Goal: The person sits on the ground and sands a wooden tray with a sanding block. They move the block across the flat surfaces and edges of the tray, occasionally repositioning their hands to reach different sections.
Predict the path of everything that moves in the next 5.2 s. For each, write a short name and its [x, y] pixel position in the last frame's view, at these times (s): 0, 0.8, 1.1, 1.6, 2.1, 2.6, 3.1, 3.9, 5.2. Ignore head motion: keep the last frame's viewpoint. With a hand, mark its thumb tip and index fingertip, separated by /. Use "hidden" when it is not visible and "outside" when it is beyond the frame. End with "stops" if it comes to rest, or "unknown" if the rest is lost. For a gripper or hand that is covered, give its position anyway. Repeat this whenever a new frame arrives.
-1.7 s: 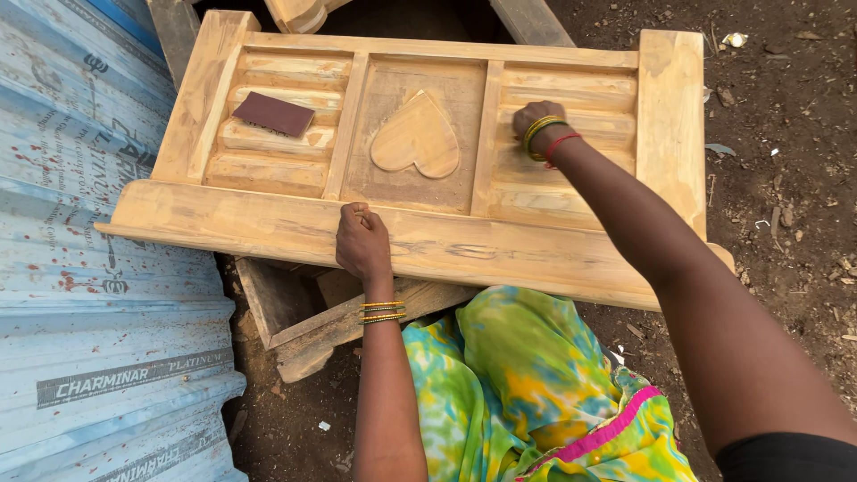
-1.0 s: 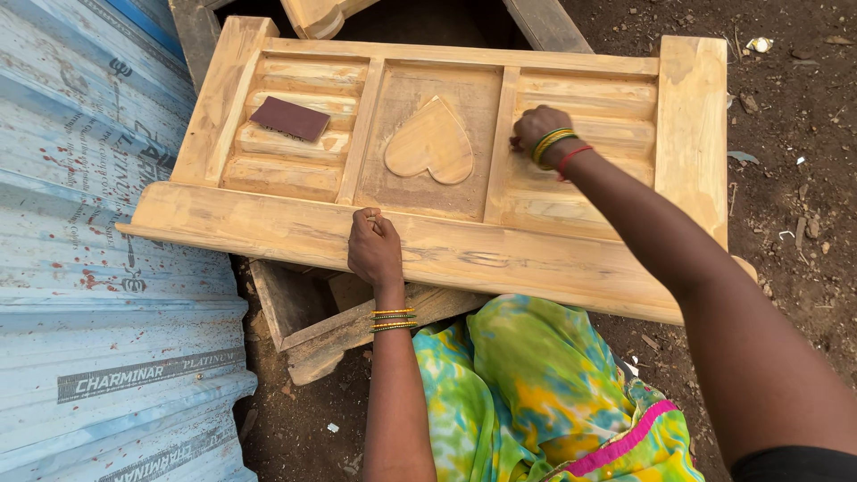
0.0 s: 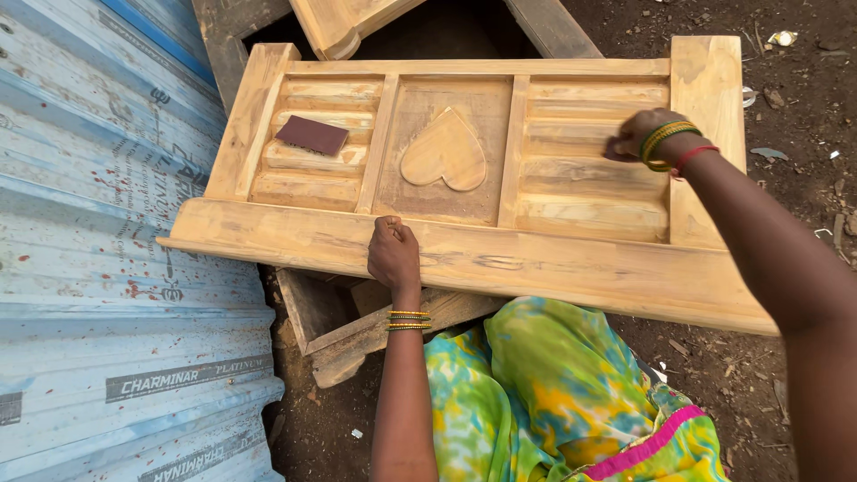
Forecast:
small folded piece of dark sandpaper: [617, 150] [526, 151] [524, 153] [525, 151] [523, 163] [526, 160] [523, 170] [527, 160] [522, 158]
right hand: [615, 148]/[625, 147] [536, 157]/[536, 162] [542, 155]/[537, 160] [533, 149]/[531, 146] [530, 166]/[523, 162] [537, 161]/[533, 159] [527, 167]/[524, 165] [536, 157]/[534, 155] [531, 160]/[530, 158]

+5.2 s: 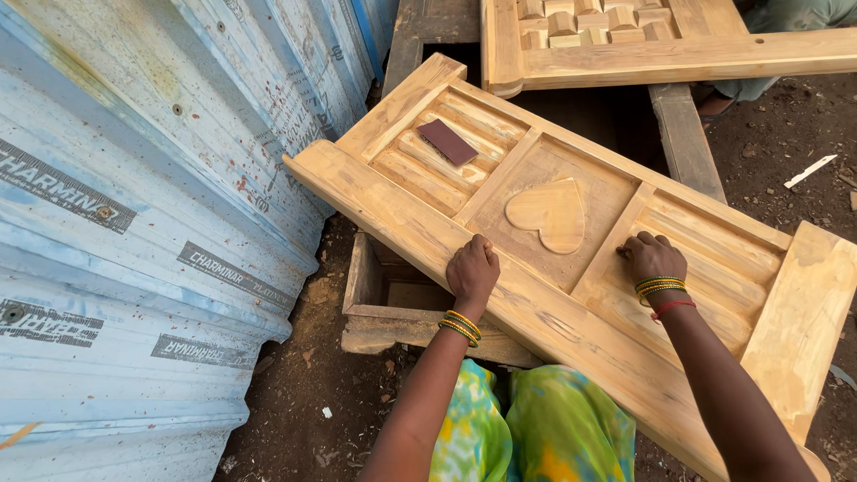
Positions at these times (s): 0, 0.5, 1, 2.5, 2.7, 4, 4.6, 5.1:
small folded piece of dark sandpaper: [621, 250] [623, 255] [622, 258] [624, 251] [620, 254] [642, 259] [655, 230] hidden
right hand: [629, 255]/[628, 254] [629, 252]/[628, 253] [624, 255]/[623, 256] [629, 255]/[626, 255] [630, 251]/[629, 252] [642, 258]/[641, 253] [662, 232]/[671, 238] [730, 263]/[727, 267]

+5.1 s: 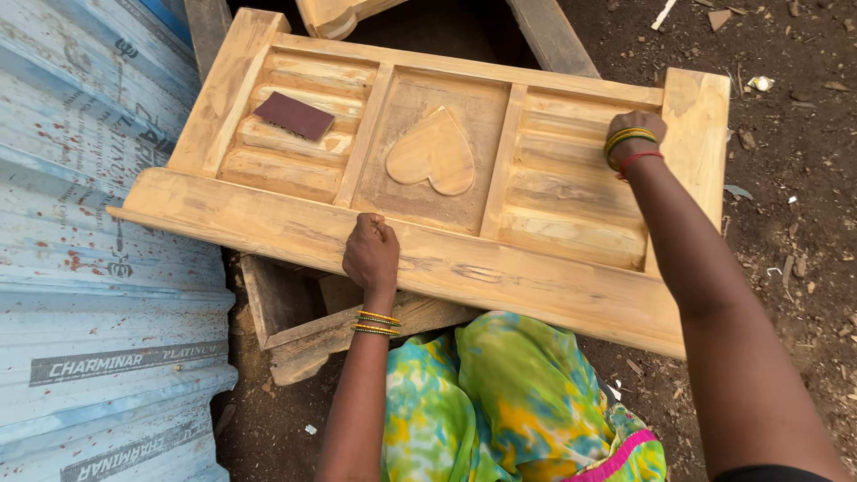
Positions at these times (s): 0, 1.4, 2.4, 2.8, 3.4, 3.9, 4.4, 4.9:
small folded piece of dark sandpaper: hidden [531, 127] [526, 128] [528, 128] hidden hidden hidden [655, 113]
right hand: [622, 132]/[622, 135] [536, 118]/[531, 115] [535, 125]/[545, 124] [546, 119]/[543, 121] [650, 145]/[652, 146] [645, 141]/[649, 145] [646, 138]/[649, 141] [653, 115]/[663, 118]

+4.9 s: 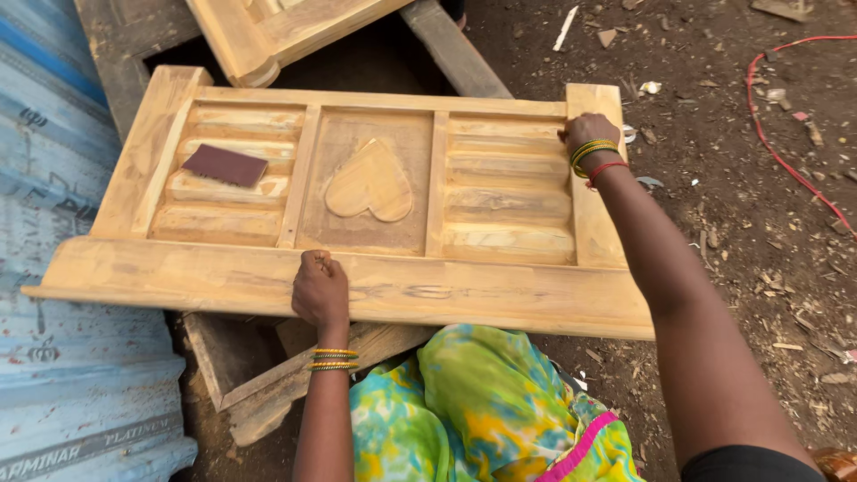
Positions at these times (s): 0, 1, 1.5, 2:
right hand: [561, 137]/[570, 139] [481, 122]/[481, 125] [548, 130]/[555, 133] [547, 124]/[552, 120]

